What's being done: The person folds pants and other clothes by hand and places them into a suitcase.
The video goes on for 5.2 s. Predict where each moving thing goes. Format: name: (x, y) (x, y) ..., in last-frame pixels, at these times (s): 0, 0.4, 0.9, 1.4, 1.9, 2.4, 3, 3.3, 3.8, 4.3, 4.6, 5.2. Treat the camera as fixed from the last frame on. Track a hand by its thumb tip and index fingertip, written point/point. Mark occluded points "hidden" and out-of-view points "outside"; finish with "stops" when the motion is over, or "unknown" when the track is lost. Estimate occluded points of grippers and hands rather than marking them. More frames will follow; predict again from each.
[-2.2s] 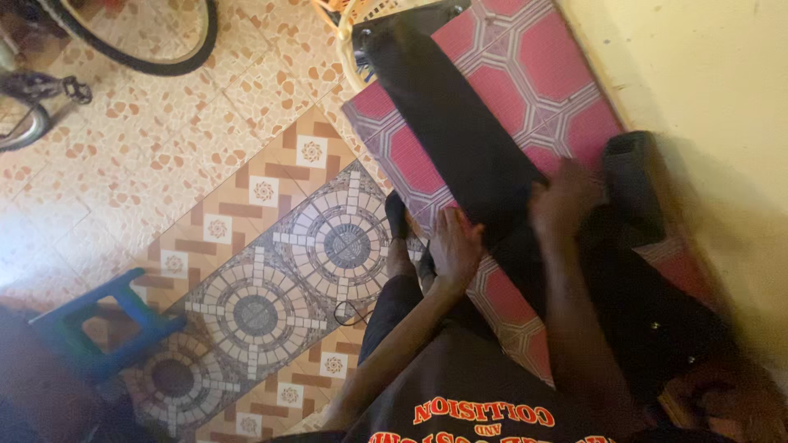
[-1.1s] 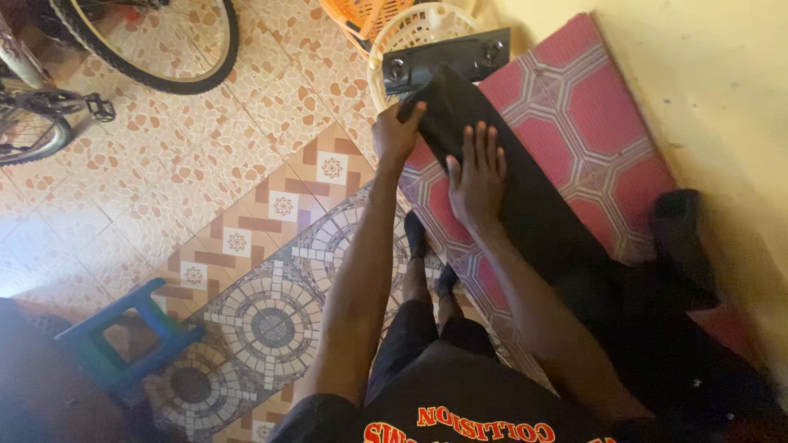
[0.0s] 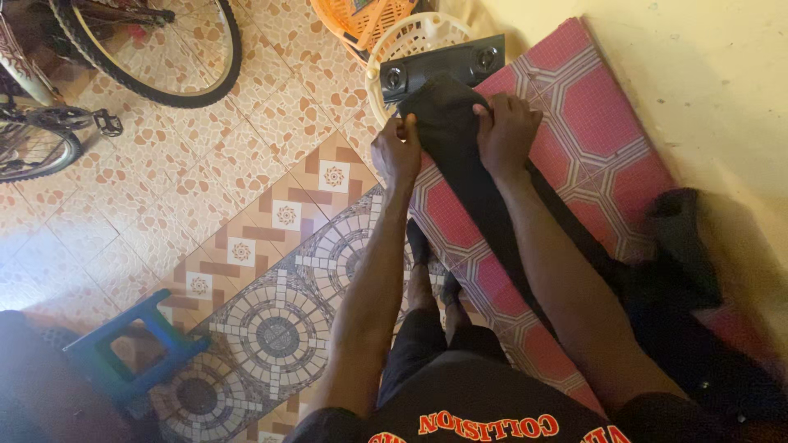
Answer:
black pants with metal badges: (591, 265) (593, 272) (599, 296) (639, 333) (618, 306) (561, 271) (576, 279) (597, 301) stops
left hand: (417, 119)/(410, 129) (470, 174)/(455, 138) (554, 226)/(550, 212) (680, 318)/(669, 270) (542, 180)/(538, 165) (465, 149)/(457, 127) (429, 131)/(404, 120) (548, 246)/(543, 208) (559, 236)/(576, 208) (565, 198)/(565, 181) (586, 288)/(593, 251) (535, 206)/(530, 171)
right hand: (473, 100)/(491, 104) (489, 185)/(501, 163) (665, 246)/(688, 240) (724, 262)/(754, 261) (651, 201)/(645, 184) (531, 181)/(529, 161) (542, 168)/(554, 162) (551, 260)/(565, 244) (574, 277)/(592, 259) (610, 302)/(636, 294) (607, 301)/(635, 293) (564, 282)/(589, 270)

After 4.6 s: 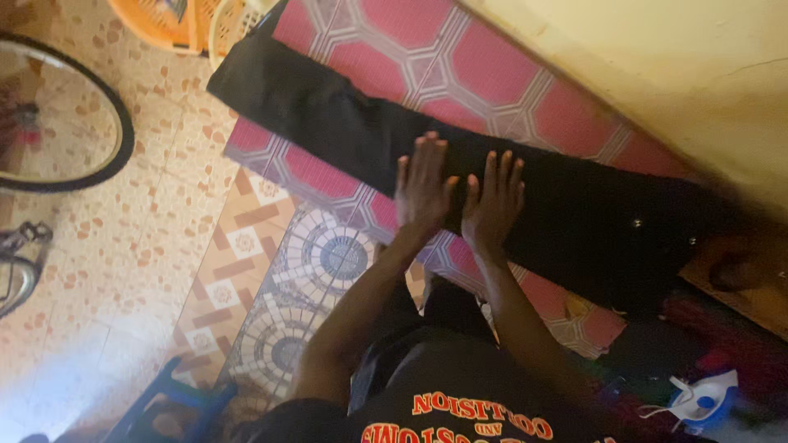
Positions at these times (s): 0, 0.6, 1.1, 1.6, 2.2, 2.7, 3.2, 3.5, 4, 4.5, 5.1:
black pants with metal badges: (468, 178) (468, 178) (421, 175) (394, 166) (421, 176) (421, 176) (462, 181) (450, 187) (377, 306) outside hidden
left hand: (451, 175)/(432, 139) (358, 131)/(328, 102) (247, 69)/(231, 52) (240, 65)/(238, 64) (295, 109)/(259, 82) (382, 181)/(351, 152) (417, 183)/(402, 191) (415, 190)/(410, 178) (167, 202)/(194, 148) outside unknown
right hand: (472, 176)/(497, 153) (422, 183)/(444, 157) (333, 143)/(347, 114) (319, 140)/(334, 113) (353, 137)/(367, 109) (409, 125)/(428, 102) (407, 140)/(417, 104) (399, 153)/(386, 119) (239, 116)/(212, 50) unknown

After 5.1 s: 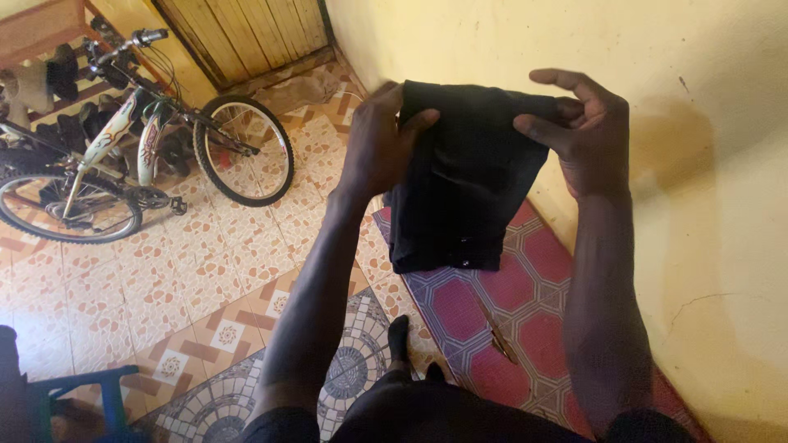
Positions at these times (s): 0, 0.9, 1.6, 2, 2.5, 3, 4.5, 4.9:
black pants with metal badges: (465, 175) (465, 164) (434, 123) (427, 175) (425, 165) (437, 117) (457, 240) (458, 238)
left hand: (438, 111)/(431, 101) (432, 128)/(396, 91) (424, 167)/(419, 152) (408, 166)/(410, 155) (405, 168)/(406, 162) (417, 124)/(412, 114) (432, 249)/(418, 244) (434, 246)/(422, 234)
right hand: (518, 123)/(542, 74) (494, 132)/(505, 111) (457, 138)/(462, 121) (445, 157)/(446, 147) (443, 150)/(445, 139) (456, 99)/(484, 80) (457, 254)/(472, 251) (456, 250)/(474, 241)

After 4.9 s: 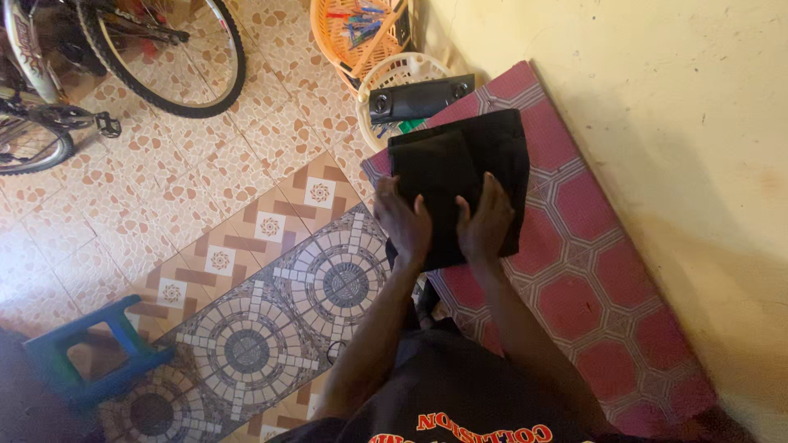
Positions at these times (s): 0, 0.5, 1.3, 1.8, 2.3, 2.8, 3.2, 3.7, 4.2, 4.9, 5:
black pants with metal badges: (458, 182) (465, 175) (440, 187) (436, 184) (436, 184) (441, 182) (441, 186) (442, 182) (427, 206) (361, 322) (330, 337)
left hand: (426, 196)/(409, 180) (450, 180)/(443, 144) (466, 137)/(474, 134) (473, 169)/(480, 131) (465, 158)/(467, 141) (456, 145)/(454, 130) (450, 139)/(449, 134) (462, 165)/(449, 139) (449, 185)/(441, 188) (298, 324)/(320, 306) (270, 342)/(289, 324)
right hand: (455, 200)/(480, 182) (445, 204)/(465, 184) (464, 182)/(472, 158) (466, 208)/(479, 194) (473, 204)/(486, 195) (464, 185)/(461, 156) (482, 183)/(481, 177) (473, 187)/(485, 189) (429, 229)/(434, 211) (381, 293)/(377, 244) (346, 316)/(335, 270)

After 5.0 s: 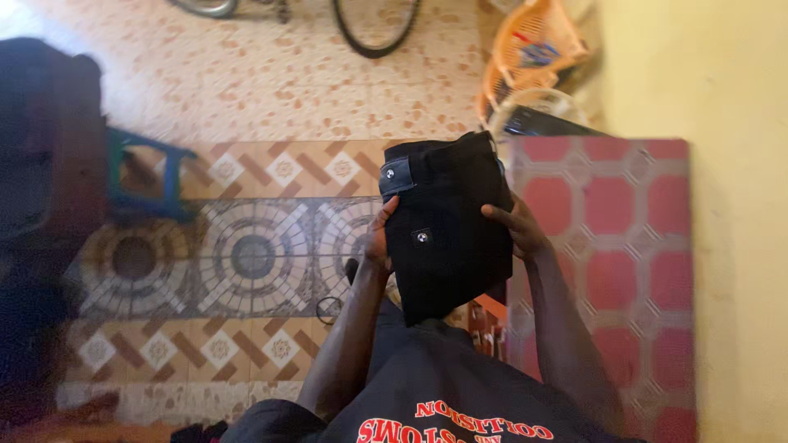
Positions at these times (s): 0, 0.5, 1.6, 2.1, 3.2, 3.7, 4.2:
black pants with metal badges: (447, 225) (297, 218) (188, 140) (108, 151) (45, 129) (23, 126) (36, 128)
left hand: (394, 200)/(421, 196) (230, 223)/(250, 209) (128, 167)/(137, 144) (37, 167)/(54, 153) outside outside (6, 130)/outside
right hand: (486, 210)/(479, 183) (297, 194)/(294, 162) (151, 98)/(144, 98) (65, 107)/(70, 114) (31, 116)/(48, 117) outside outside

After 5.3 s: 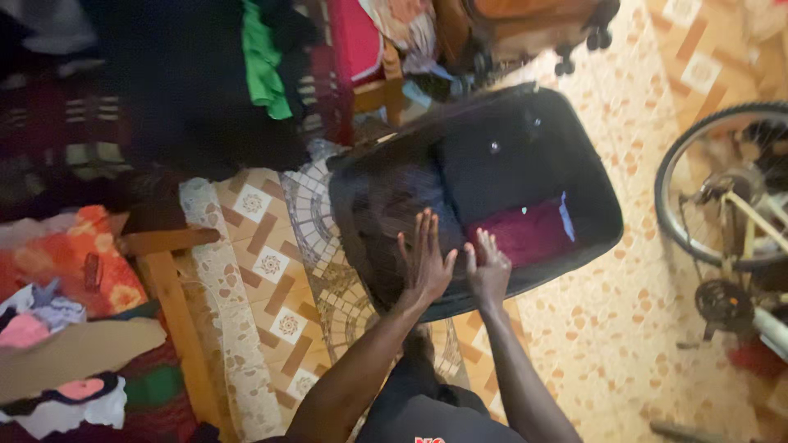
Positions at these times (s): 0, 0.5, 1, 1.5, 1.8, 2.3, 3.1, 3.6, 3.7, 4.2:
dark navy trousers: (209, 86) (209, 86) (209, 86) (209, 86) (209, 86) (209, 86) (184, 7) (196, 13) (192, 9) outside
left hand: (456, 251)/(431, 214) (407, 293)/(379, 256) (320, 243)/(286, 212) (252, 160)/(222, 136) (235, 130)/(205, 105) (219, 90)/(195, 72) (223, 75)/(229, 92) (229, 83)/(236, 96) (229, 76)/(233, 91) (202, 38)/(219, 63)
right hand: (469, 244)/(481, 228) (423, 279)/(437, 261) (326, 215)/(335, 196) (256, 142)/(267, 123) (245, 112)/(256, 95) (223, 72)/(236, 58) (231, 55)/(259, 61) (247, 63)/(265, 65) (241, 59)/(255, 68) (236, 35)/(245, 58)

